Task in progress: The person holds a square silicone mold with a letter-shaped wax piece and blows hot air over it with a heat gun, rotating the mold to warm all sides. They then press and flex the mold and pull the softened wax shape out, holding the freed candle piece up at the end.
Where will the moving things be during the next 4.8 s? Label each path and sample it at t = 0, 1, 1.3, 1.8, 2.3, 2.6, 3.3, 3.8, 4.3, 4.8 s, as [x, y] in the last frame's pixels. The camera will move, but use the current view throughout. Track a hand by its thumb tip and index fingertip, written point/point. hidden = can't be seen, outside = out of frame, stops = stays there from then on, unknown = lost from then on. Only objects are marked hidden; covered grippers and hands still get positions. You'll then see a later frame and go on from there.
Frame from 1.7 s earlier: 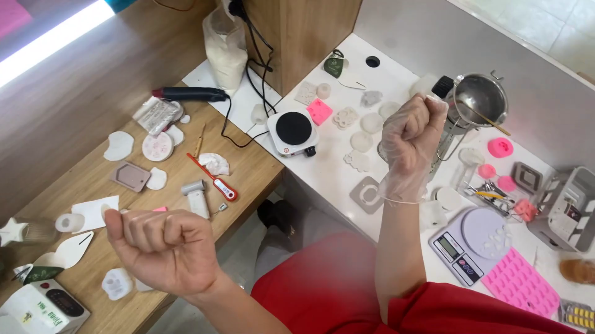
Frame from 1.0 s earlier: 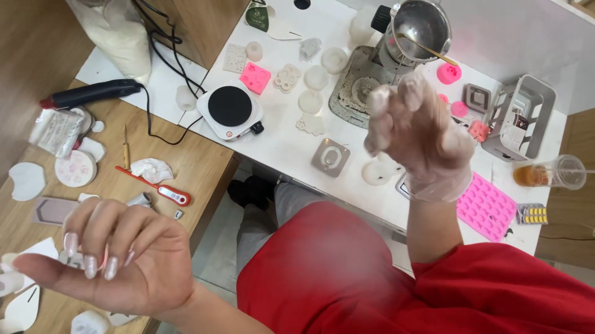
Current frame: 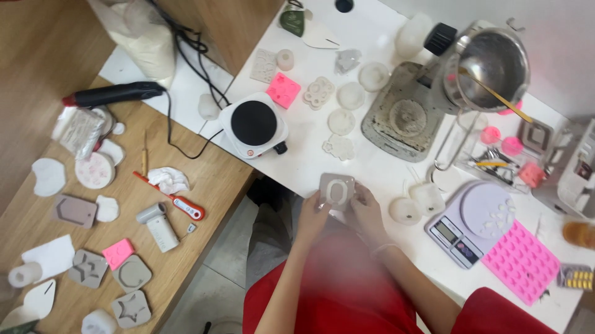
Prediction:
square taupe silicone mold with white O-shaped wax: [337, 192] [289, 180] stops
small grey handheld air blower: [158, 225] [149, 225] [130, 247] [171, 244] [204, 232] [220, 220] [279, 183] [294, 197] [293, 200] [325, 181]
left hand: [330, 204]/[319, 192] [177, 230]/[153, 240] [172, 244]/[159, 254] [236, 246]/[202, 246] [253, 248]/[231, 249] [262, 236]/[237, 239] [288, 226]/[301, 230] [258, 221]/[259, 223] [262, 221]/[262, 219] [298, 199]/[273, 180]
right hand: [351, 197]/[353, 184] [293, 215]/[289, 199] [235, 230]/[231, 214] [211, 222]/[209, 228] [231, 224]/[228, 218] [246, 216]/[244, 208] [280, 202]/[276, 191] [294, 212]/[300, 210] [312, 197]/[297, 207] [321, 202]/[333, 191]

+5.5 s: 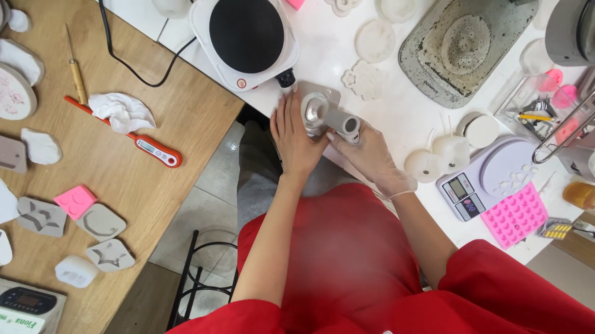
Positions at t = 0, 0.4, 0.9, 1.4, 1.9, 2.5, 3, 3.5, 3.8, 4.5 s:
square taupe silicone mold with white O-shaped wax: [316, 109] [315, 121] [314, 123] [319, 132] [318, 124] hidden hidden outside outside outside
small grey handheld air blower: [343, 125] [345, 122] [346, 144] [347, 138] [349, 154] outside outside outside outside outside
left hand: [334, 129]/[298, 90] [333, 141]/[289, 102] [300, 132]/[296, 135] [315, 155]/[289, 137] [311, 126]/[309, 122] outside outside outside outside outside
right hand: [326, 140]/[339, 129] [330, 144]/[346, 123] [338, 166]/[350, 140] [342, 159]/[355, 134] [339, 181]/[355, 149] outside outside outside outside outside

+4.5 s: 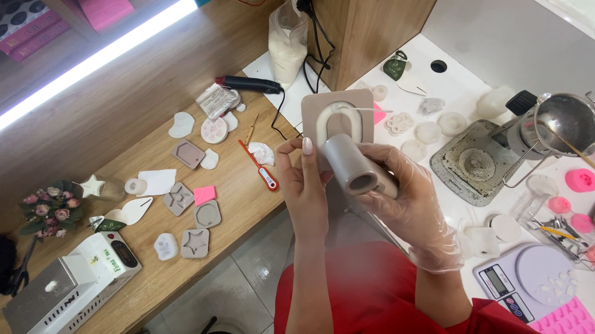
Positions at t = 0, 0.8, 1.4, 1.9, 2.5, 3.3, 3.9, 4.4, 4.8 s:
square taupe silicone mold with white O-shaped wax: [338, 125] [344, 140] [355, 154] [359, 155] [360, 156] [352, 161] [353, 168] [357, 171] [359, 172]
small grey handheld air blower: [355, 170] [414, 143] [431, 146] [442, 145] [440, 143] [428, 145] [428, 151] [440, 152] [443, 152]
left hand: [304, 149]/[305, 142] [311, 146]/[309, 147] [321, 149]/[331, 172] [324, 147]/[335, 174] [322, 148]/[332, 174] [326, 153]/[324, 137] [316, 151]/[324, 178] [321, 150]/[333, 178] [321, 152]/[334, 178]
right hand: [343, 201]/[350, 160] [374, 155]/[381, 148] [376, 153]/[397, 135] [385, 157]/[408, 138] [391, 154]/[411, 138] [381, 149]/[398, 136] [380, 164]/[401, 148] [391, 163]/[408, 149] [390, 164]/[406, 149]

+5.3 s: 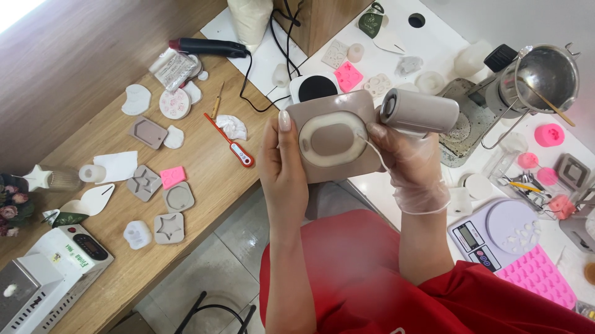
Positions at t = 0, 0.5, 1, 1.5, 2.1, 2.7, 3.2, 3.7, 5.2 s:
square taupe silicone mold with white O-shaped wax: [333, 138] [341, 120] [342, 123] [339, 121] [337, 124] [320, 126] [325, 150] [335, 162] [339, 162]
small grey handheld air blower: [419, 113] [425, 107] [427, 113] [421, 117] [416, 123] [338, 150] [360, 145] [360, 160] [349, 160]
left hand: [286, 117]/[303, 148] [305, 123]/[313, 143] [295, 123]/[311, 146] [297, 120]/[310, 144] [286, 120]/[310, 141] [284, 118]/[313, 102] [303, 139]/[331, 130] [319, 146]/[334, 151] [327, 154]/[337, 161]
right hand: [363, 127]/[384, 118] [372, 118]/[396, 98] [377, 126]/[396, 106] [365, 140]/[380, 120] [358, 162]/[378, 126] [323, 167]/[331, 143] [341, 150]/[347, 153] [352, 165]/[361, 167] [344, 167]/[353, 166]

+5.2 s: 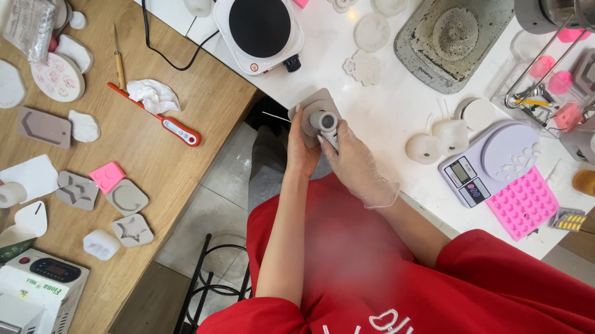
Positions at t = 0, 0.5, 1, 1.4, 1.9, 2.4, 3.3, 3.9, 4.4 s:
square taupe silicone mold with white O-shaped wax: [313, 116] [306, 123] [301, 133] [300, 135] [298, 136] [299, 134] [300, 131] [302, 140] [301, 143]
small grey handheld air blower: [325, 125] [323, 129] [317, 132] [304, 147] [302, 159] [330, 139] [337, 138] [332, 145] [330, 152]
left hand: [296, 111]/[311, 112] [287, 116]/[301, 115] [285, 122]/[297, 118] [278, 130]/[293, 125] [281, 137]/[292, 130] [293, 138]/[287, 127] [303, 140]/[296, 122] [301, 140]/[298, 133] [305, 140]/[301, 138]
right hand: [320, 137]/[332, 131] [320, 142]/[331, 134] [312, 148]/[327, 136] [302, 164]/[318, 152] [299, 178]/[315, 164] [327, 157]/[341, 140] [331, 157]/[346, 138] [330, 163]/[341, 145] [330, 170]/[339, 151]

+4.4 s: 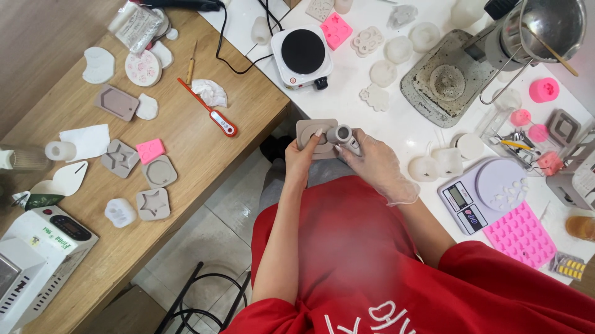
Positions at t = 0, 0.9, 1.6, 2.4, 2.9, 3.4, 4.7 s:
square taupe silicone mold with white O-shaped wax: [317, 138] [300, 137] outside outside outside outside [287, 63]
small grey handheld air blower: [341, 137] [328, 132] outside [411, 38] [431, 45] [417, 58] [391, 45]
left hand: [322, 134]/[317, 136] [289, 126]/[293, 132] outside outside outside [233, 9]/outside [255, 60]/[271, 50]
right hand: [340, 151]/[349, 139] [313, 142]/[331, 127] outside [332, 48]/outside [360, 34]/outside [355, 75]/outside [339, 45]/outside

